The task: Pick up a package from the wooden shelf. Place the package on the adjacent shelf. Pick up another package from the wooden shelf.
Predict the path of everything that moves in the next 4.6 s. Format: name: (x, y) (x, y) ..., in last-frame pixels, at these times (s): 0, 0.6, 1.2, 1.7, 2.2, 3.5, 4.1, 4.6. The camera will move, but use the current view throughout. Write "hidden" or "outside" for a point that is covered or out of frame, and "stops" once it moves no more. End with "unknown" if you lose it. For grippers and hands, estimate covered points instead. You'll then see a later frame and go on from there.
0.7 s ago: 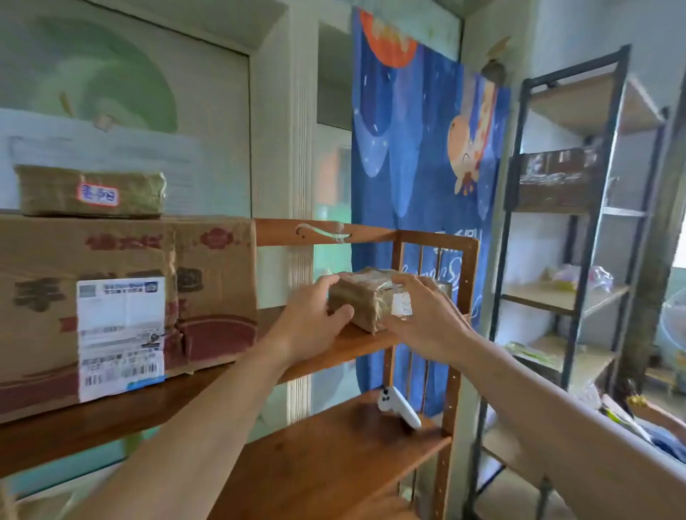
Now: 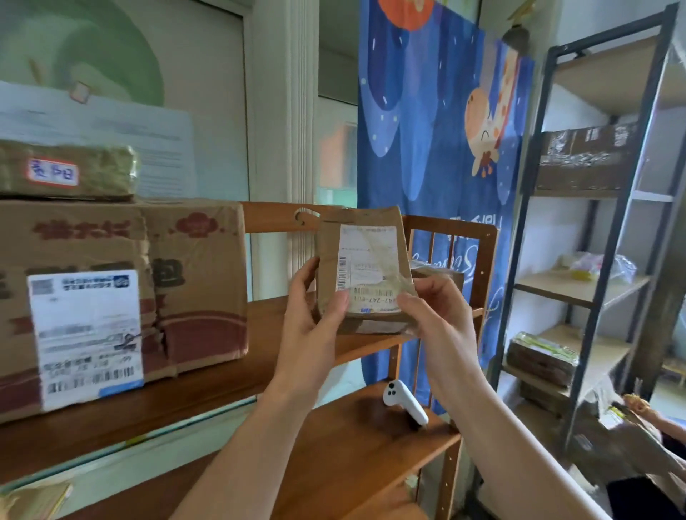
small taped brown cardboard package: (364, 270) outside hidden hidden hidden hidden hidden hidden

